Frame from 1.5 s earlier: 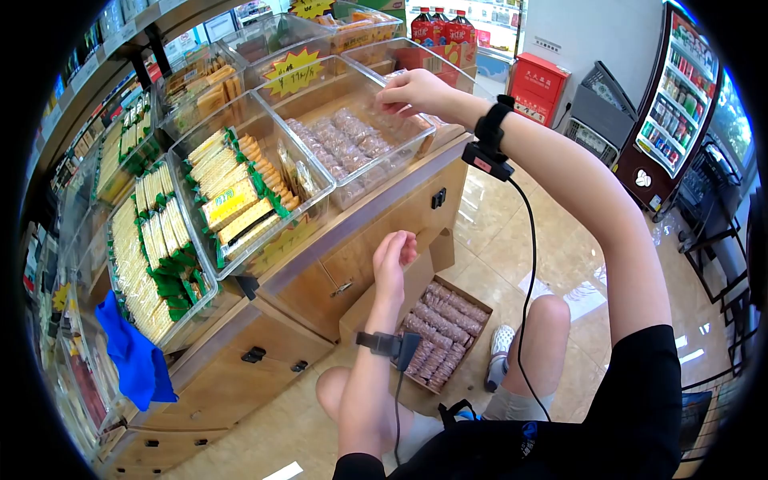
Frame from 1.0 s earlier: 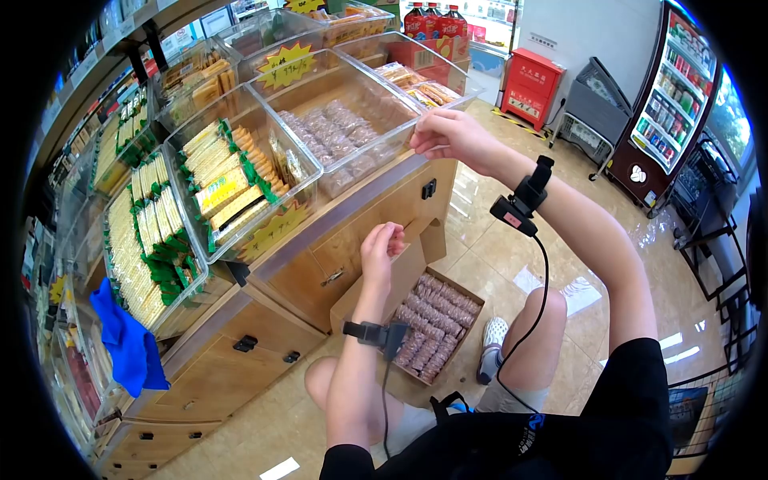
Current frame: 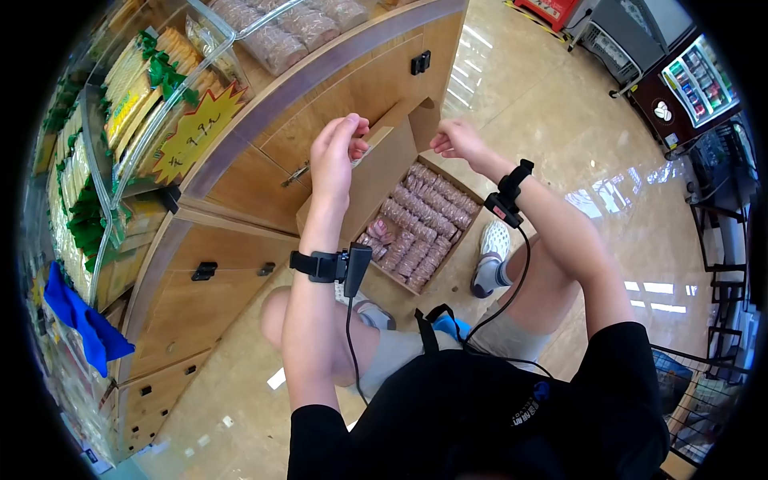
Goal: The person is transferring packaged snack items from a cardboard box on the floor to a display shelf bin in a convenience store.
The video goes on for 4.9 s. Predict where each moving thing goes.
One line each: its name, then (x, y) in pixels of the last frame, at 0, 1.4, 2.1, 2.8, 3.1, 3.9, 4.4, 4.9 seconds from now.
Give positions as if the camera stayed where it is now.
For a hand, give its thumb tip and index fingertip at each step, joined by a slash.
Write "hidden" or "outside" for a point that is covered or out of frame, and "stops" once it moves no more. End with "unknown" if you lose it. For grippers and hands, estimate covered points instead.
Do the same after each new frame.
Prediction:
round wrapped hawthorn snack with red label: (377, 228) (378, 221) (378, 218) (398, 182) (413, 154) (400, 132) (400, 141) (409, 128)
left hand: (351, 117)/(365, 122) (360, 140)/(367, 146) (368, 140)/(377, 143) (375, 131)/(381, 133) (390, 137)/(389, 134) (384, 133)/(382, 120) (381, 135)/(388, 125) (380, 127)/(396, 130)
right hand: (439, 126)/(437, 135) (374, 224)/(377, 229) (374, 222)/(388, 219) (391, 189)/(399, 192) (408, 157)/(416, 165) (426, 132)/(422, 152) (429, 153)/(410, 125) (425, 136)/(417, 126)

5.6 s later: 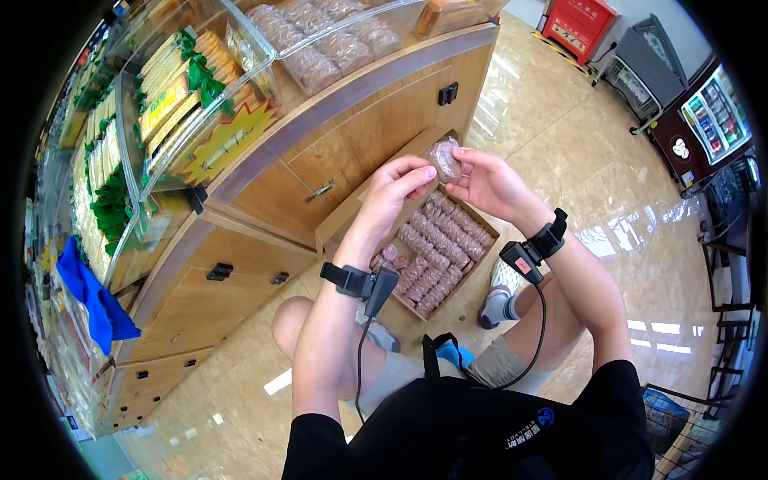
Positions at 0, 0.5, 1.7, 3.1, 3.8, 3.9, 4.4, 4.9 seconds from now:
round wrapped hawthorn snack with red label: (445, 160) (443, 163) (443, 161) (449, 157) (450, 157) (449, 156) (459, 105) outside
left hand: (428, 171)/(432, 171) (429, 174)/(431, 174) (429, 173)/(430, 174) (424, 172)/(428, 172) (416, 161)/(425, 169) (418, 159)/(426, 166) (355, 118)/(369, 126) (334, 106)/(348, 113)
right hand: (461, 151)/(447, 153) (454, 155)/(440, 159) (454, 151)/(439, 156) (464, 145)/(447, 147) (468, 145)/(451, 147) (466, 144)/(451, 147) (474, 92)/(457, 94) outside

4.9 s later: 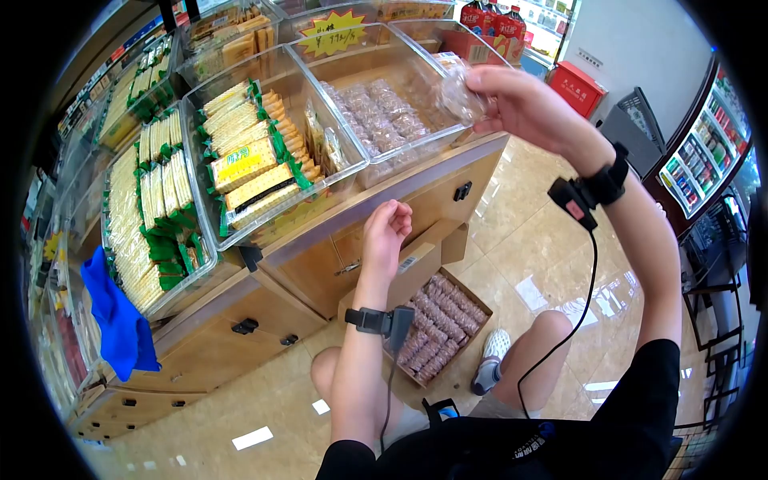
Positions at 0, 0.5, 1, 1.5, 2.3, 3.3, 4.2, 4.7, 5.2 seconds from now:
round wrapped hawthorn snack with red label: (462, 94) (368, 37) (346, 60) (348, 75) (345, 90) hidden hidden hidden hidden
left hand: (391, 203)/(401, 211) (370, 201)/(381, 207) (352, 200)/(368, 205) (360, 200)/(374, 204) (377, 207)/(387, 203) (409, 218)/(418, 215) (416, 212)/(429, 219) (415, 224)/(424, 230) (417, 231)/(424, 237)
right hand: (478, 76)/(462, 85) (369, 21)/(368, 31) (343, 52)/(343, 55) (349, 72)/(343, 68) (350, 90)/(343, 91) (371, 75)/(363, 75) (450, 78)/(446, 82) (516, 157)/(505, 163) (483, 239)/(476, 244)

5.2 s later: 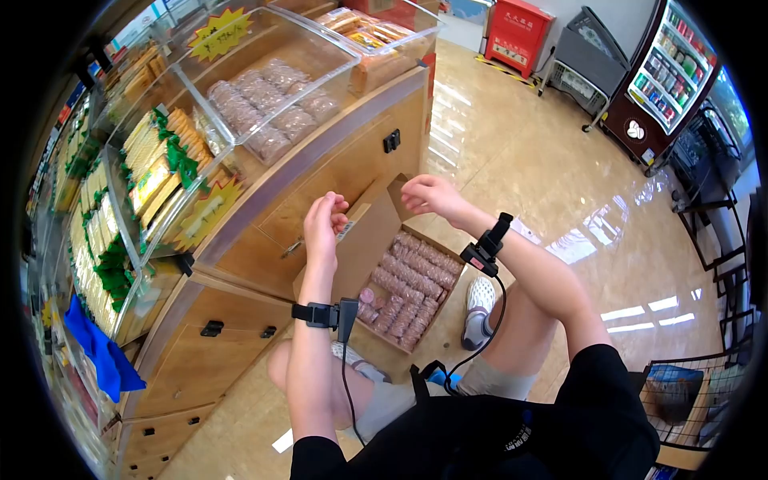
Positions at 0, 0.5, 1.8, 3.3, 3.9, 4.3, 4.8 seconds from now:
round wrapped hawthorn snack with red label: (366, 295) (366, 295) (366, 295) (365, 290) (374, 273) (376, 245) (369, 223)
left hand: (328, 194)/(340, 198) (338, 193)/(348, 197) (310, 199)/(322, 200) (331, 215)/(339, 219) (333, 216)/(341, 220) (331, 210)/(339, 213) (351, 211)/(355, 212)
right hand: (409, 186)/(405, 192) (397, 225)/(395, 230) (393, 250)/(396, 252) (366, 298)/(370, 300) (373, 286)/(376, 283) (383, 245)/(384, 241) (386, 217)/(382, 216)

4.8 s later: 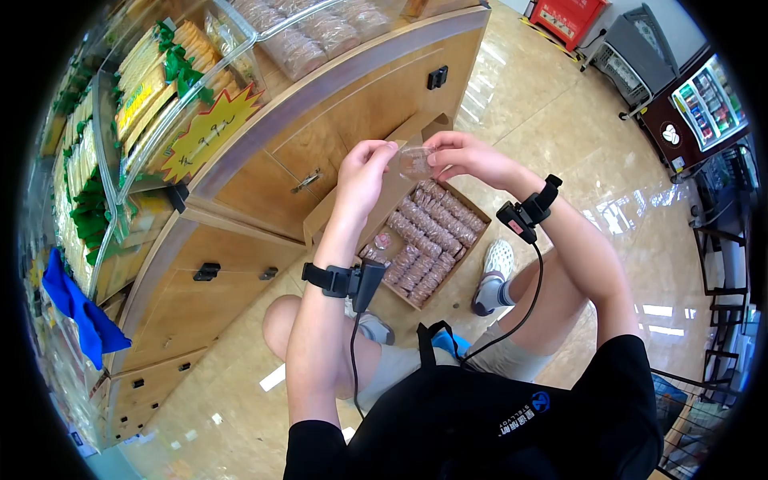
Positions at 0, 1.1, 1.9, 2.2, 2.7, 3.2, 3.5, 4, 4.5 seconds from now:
round wrapped hawthorn snack with red label: (414, 162) (411, 143) (418, 142) (413, 141) (414, 138) (407, 106) (358, 42) outside outside
left hand: (392, 145)/(395, 147) (392, 142)/(388, 130) (405, 145)/(394, 124) (393, 138)/(391, 126) (370, 129)/(381, 137) (311, 110)/(331, 112) (284, 101)/(309, 104) (282, 98)/(306, 100) (283, 92)/(308, 96)
right hand: (433, 159)/(427, 156) (441, 150)/(426, 125) (436, 140)/(427, 123) (438, 146)/(423, 119) (434, 145)/(424, 131) (429, 121)/(424, 105) (413, 69)/(405, 49) outside outside

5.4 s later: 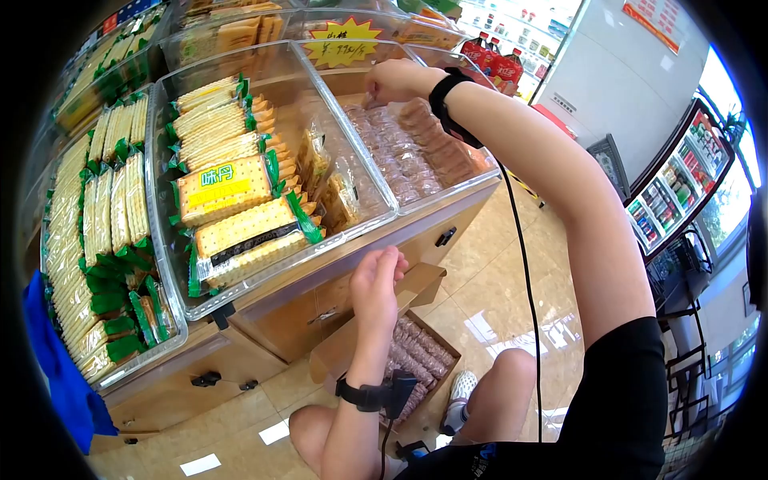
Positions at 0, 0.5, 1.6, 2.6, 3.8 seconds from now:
left hand: (391, 249)/(402, 259) (394, 252)/(404, 261) (449, 278)/(451, 286) (426, 297)/(424, 301) (413, 316)/(412, 318)
right hand: (381, 98)/(371, 92) (378, 105)/(367, 103) (444, 104)/(432, 106) (519, 238)/(506, 239) (451, 294)/(444, 301)

